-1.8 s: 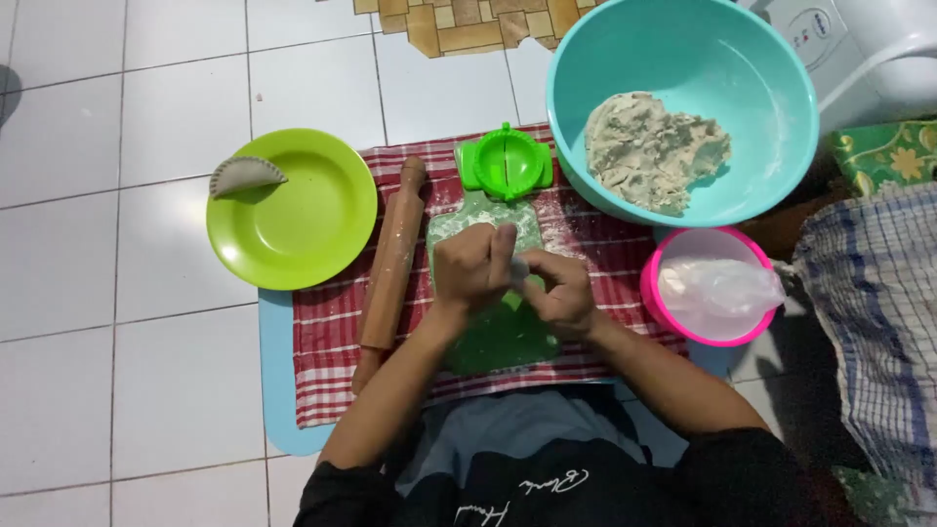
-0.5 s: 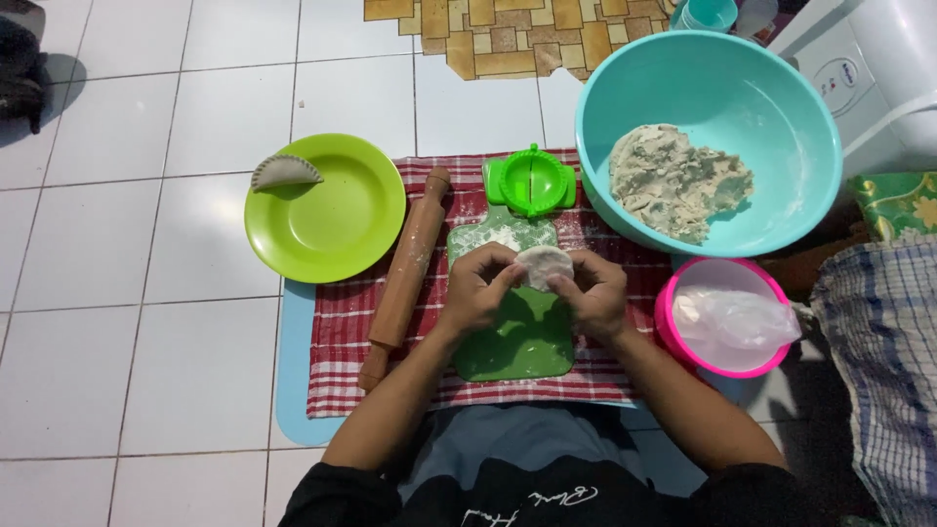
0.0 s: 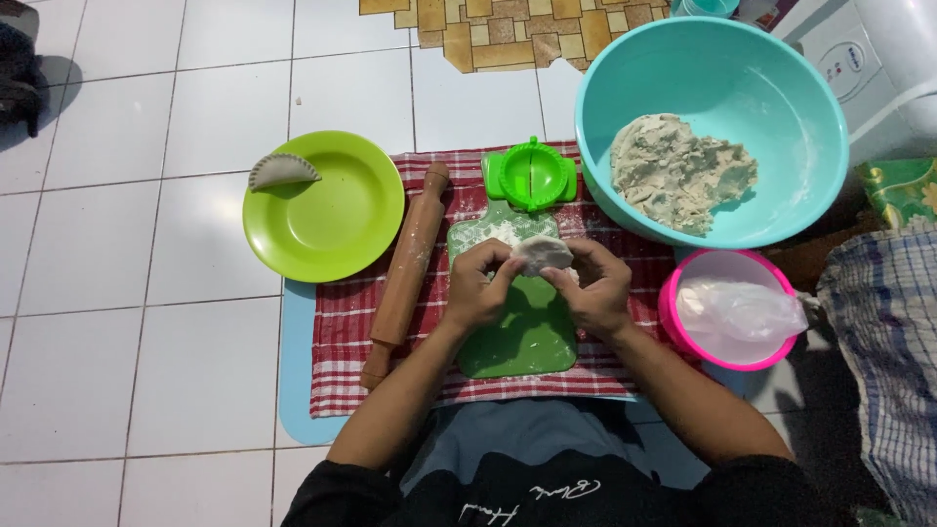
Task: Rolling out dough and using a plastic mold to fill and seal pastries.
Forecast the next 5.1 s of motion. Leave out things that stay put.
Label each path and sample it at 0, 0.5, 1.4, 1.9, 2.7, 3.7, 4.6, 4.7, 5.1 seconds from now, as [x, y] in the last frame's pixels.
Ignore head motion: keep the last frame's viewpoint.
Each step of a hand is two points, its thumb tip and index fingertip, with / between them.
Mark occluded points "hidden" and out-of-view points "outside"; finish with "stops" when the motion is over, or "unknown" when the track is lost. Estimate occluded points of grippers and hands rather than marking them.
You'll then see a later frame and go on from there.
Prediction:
small piece of white dough: [542, 255] [539, 257] [542, 287] [538, 281] [532, 265] [527, 260] [530, 274] stops
left hand: [523, 257]/[520, 265] [529, 266]/[519, 277] [534, 273]/[514, 313] [535, 274]/[520, 292] [531, 268]/[531, 261] [526, 252]/[522, 233] [530, 262]/[525, 257] [532, 268]/[522, 259] [519, 250]/[512, 241]
right hand: [544, 268]/[556, 243] [540, 276]/[542, 264] [537, 286]/[549, 316] [528, 294]/[536, 307] [539, 268]/[541, 259] [539, 257]/[539, 237] [540, 265]/[538, 257] [533, 268]/[534, 263] [530, 271]/[537, 251]

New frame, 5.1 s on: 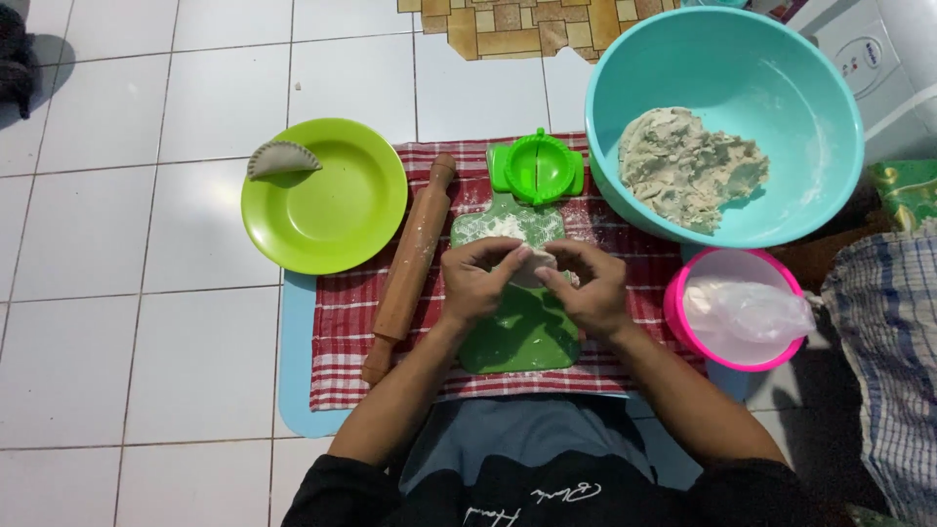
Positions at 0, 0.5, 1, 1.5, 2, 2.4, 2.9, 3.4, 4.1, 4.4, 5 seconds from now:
small piece of white dough: [533, 268] [536, 275] [538, 271] [544, 277] [544, 272] [537, 260] [541, 261] [522, 293] [536, 269] [544, 264] [540, 258]
left hand: [526, 247]/[519, 237] [536, 257]/[534, 250] [540, 256]/[534, 243] [542, 264]/[551, 258] [542, 262]/[532, 229] [533, 254]/[512, 220] [533, 254]/[536, 258] [501, 243]/[498, 290] [537, 271]/[528, 268] [543, 272]/[539, 258] [537, 265]/[535, 239]
right hand: [537, 268]/[544, 247] [542, 263]/[542, 259] [546, 259]/[548, 255] [546, 263]/[545, 261] [547, 259]/[548, 253] [542, 264]/[544, 248] [549, 262]/[548, 259] [522, 302]/[519, 289] [548, 273]/[548, 256] [553, 265]/[554, 245] [549, 265]/[550, 246]

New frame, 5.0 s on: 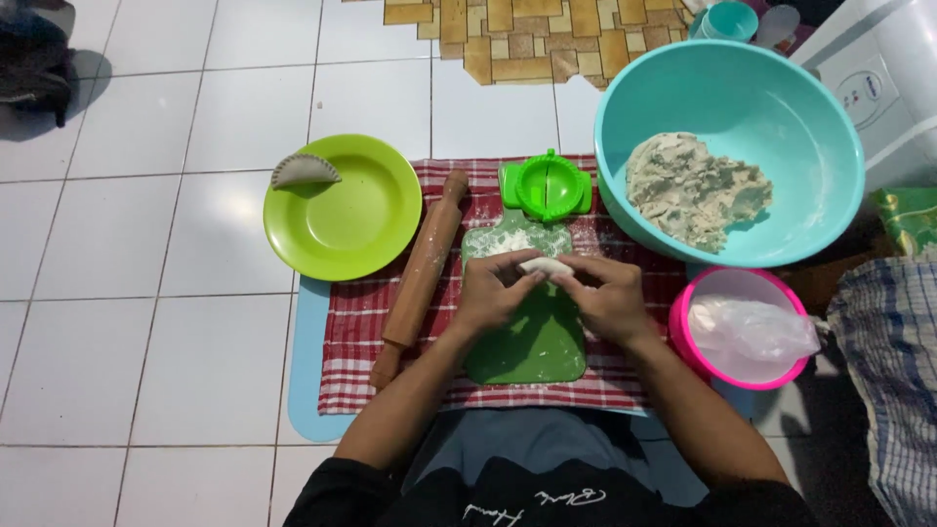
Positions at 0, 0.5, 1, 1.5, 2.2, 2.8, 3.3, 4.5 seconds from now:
small piece of white dough: [546, 268] [526, 287] [500, 266] [510, 269] [503, 264] [516, 266] [529, 268] [540, 267]
left hand: [543, 275]/[542, 249] [539, 290]/[539, 246] [539, 279]/[522, 238] [530, 276]/[529, 239] [534, 284]/[536, 261] [522, 267]/[523, 251] [549, 279]/[541, 253] [536, 254]/[536, 245]
right hand: [555, 274]/[557, 256] [533, 288]/[532, 275] [503, 309]/[518, 260] [512, 290]/[519, 255] [495, 261]/[500, 233] [509, 275]/[511, 241] [524, 275]/[522, 249] [522, 278]/[535, 243]

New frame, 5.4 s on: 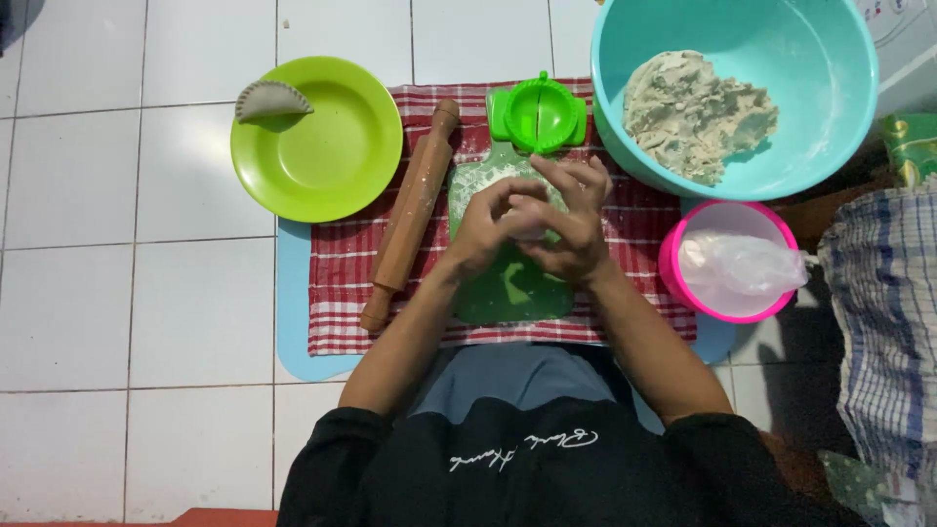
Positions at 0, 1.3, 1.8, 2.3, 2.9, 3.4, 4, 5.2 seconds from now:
small piece of white dough: [526, 224] [522, 214] [502, 226] [475, 196] [527, 208] [525, 213] [529, 218] [527, 209]
left hand: [540, 213]/[547, 182] [532, 213]/[534, 192] [514, 190]/[520, 208] [520, 182]/[487, 192] [540, 222]/[533, 172] [552, 240]/[532, 176] [544, 239]/[547, 201] [533, 202]/[537, 182]
right hand: [509, 227]/[512, 200] [519, 231]/[521, 194] [494, 253]/[507, 210] [518, 250]/[522, 209] [519, 226]/[522, 196] [529, 223]/[526, 187] [523, 226]/[522, 197] [528, 223]/[528, 189]

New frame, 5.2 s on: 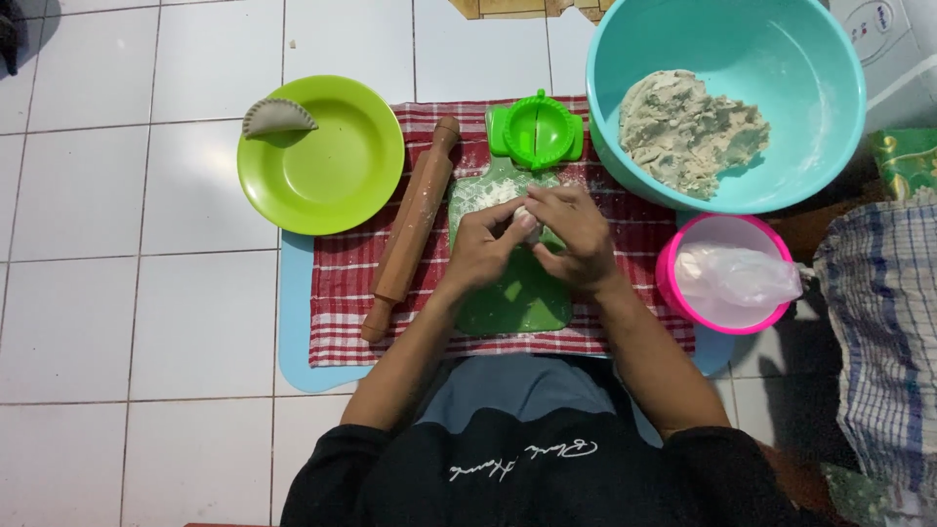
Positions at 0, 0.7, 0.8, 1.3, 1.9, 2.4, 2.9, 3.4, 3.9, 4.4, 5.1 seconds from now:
small piece of white dough: [524, 221] [515, 231] [514, 233] [508, 240] [531, 240] [530, 224] [530, 217] [544, 199] [531, 211] [527, 219] [538, 227]
left hand: [530, 213]/[534, 194] [500, 197]/[502, 242] [495, 193]/[501, 233] [503, 192]/[541, 208] [539, 220]/[548, 222] [543, 229]/[540, 212] [529, 221]/[525, 204] [470, 192]/[469, 187] [471, 200]/[476, 229] [532, 234]/[524, 210] [536, 244]/[535, 230]
right hand: [525, 235]/[525, 201] [512, 251]/[526, 206] [512, 250]/[527, 209] [496, 263]/[498, 216] [521, 240]/[514, 211] [525, 242]/[527, 189] [534, 219]/[532, 208] [550, 199]/[548, 191] [532, 215]/[538, 195] [528, 218]/[533, 200] [537, 212]/[538, 215]

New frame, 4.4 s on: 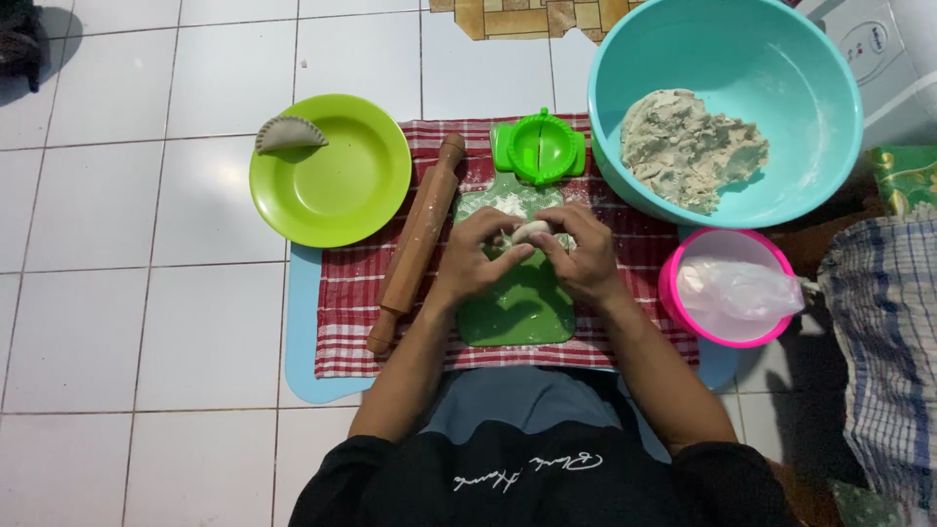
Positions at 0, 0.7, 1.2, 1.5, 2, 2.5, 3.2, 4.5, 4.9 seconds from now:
small piece of white dough: [530, 233] [541, 240] [535, 229] [529, 236] [524, 222] [519, 259] [526, 240] [528, 251] [529, 241]
left hand: [535, 247]/[527, 224] [539, 257]/[537, 244] [533, 244]/[530, 221] [530, 240]/[529, 236] [526, 234]/[522, 217] [515, 226]/[493, 261] [531, 238]/[501, 261] [530, 237]/[529, 244] [525, 233]/[522, 237]
right hand: [530, 231]/[535, 214] [539, 226]/[540, 229] [532, 233]/[535, 227] [529, 251]/[534, 247] [536, 226]/[552, 190] [518, 267]/[516, 262] [539, 239]/[532, 222] [530, 243]/[531, 254] [525, 245]/[534, 255]

